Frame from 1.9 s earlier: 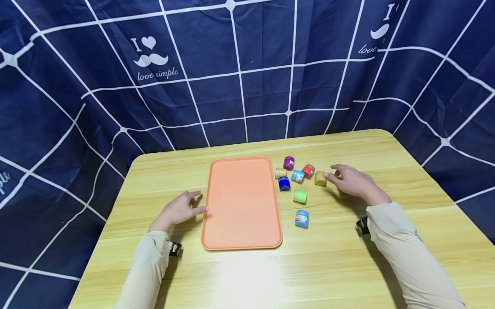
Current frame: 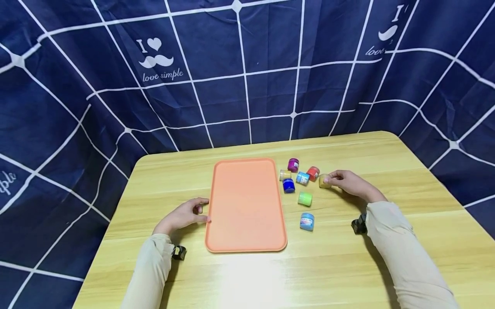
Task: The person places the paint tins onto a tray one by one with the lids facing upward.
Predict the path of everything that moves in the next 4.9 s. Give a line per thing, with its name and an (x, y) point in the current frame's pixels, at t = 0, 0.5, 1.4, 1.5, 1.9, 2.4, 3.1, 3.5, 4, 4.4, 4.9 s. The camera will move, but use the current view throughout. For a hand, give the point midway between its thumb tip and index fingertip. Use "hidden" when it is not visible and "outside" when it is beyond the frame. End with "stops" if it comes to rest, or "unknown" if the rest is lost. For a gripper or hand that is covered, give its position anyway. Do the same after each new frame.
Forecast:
yellow paint tin: (325, 181) (326, 182) (321, 182) (319, 180) (300, 183) (281, 180) (243, 199) (229, 215) (224, 226) (225, 233) (225, 232)
right hand: (335, 180) (334, 180) (330, 179) (327, 178) (310, 178) (288, 180) (250, 200) (236, 217) (230, 230) (232, 235) (233, 234)

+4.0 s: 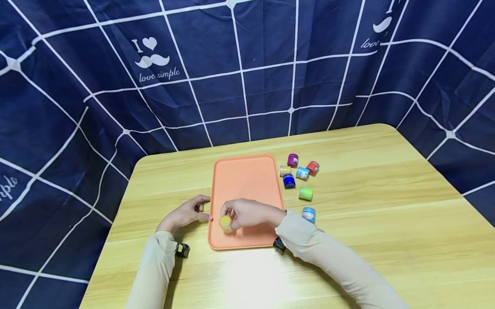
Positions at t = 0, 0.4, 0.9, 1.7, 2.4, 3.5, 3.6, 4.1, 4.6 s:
right hand: (232, 227) (234, 232) (235, 231) (232, 229) (247, 206) (304, 191) (306, 191) (310, 193) (312, 196)

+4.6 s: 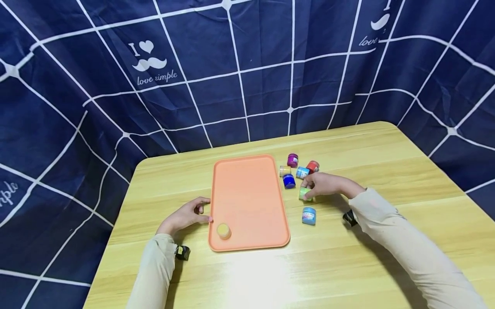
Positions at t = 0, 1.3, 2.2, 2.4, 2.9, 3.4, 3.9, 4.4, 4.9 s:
green paint tin: (306, 194) (291, 186) (253, 182) (246, 187) (232, 195) (224, 206) (223, 210) stops
right hand: (312, 196) (298, 188) (262, 183) (254, 188) (240, 196) (231, 208) (230, 212) (229, 212) (231, 209)

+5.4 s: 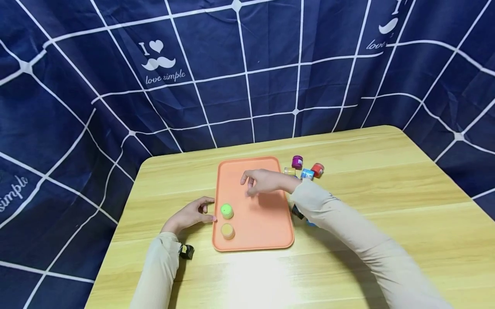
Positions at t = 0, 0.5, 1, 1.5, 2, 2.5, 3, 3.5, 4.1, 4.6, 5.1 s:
right hand: (251, 190) (269, 183) (289, 174) (306, 172) (309, 176) (306, 181) (303, 183) (301, 185) (302, 187) stops

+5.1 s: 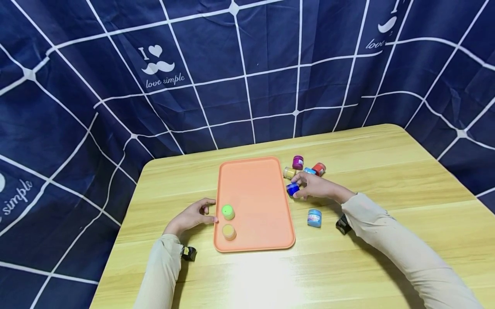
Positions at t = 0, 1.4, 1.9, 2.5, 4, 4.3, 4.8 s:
dark blue paint tin: (293, 190) (273, 186) (262, 194) (251, 201) (244, 210) stops
right hand: (301, 190) (279, 188) (268, 195) (259, 203) (252, 211) stops

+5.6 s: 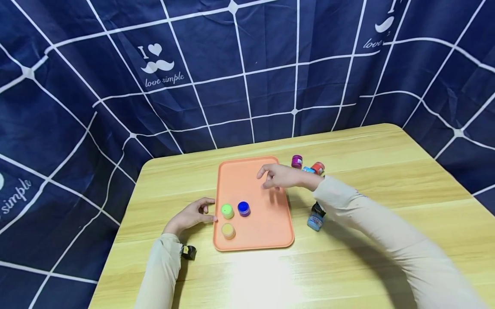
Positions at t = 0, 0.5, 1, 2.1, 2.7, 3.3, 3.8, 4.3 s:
right hand: (268, 184) (281, 174) (296, 172) (295, 171) (292, 173) stops

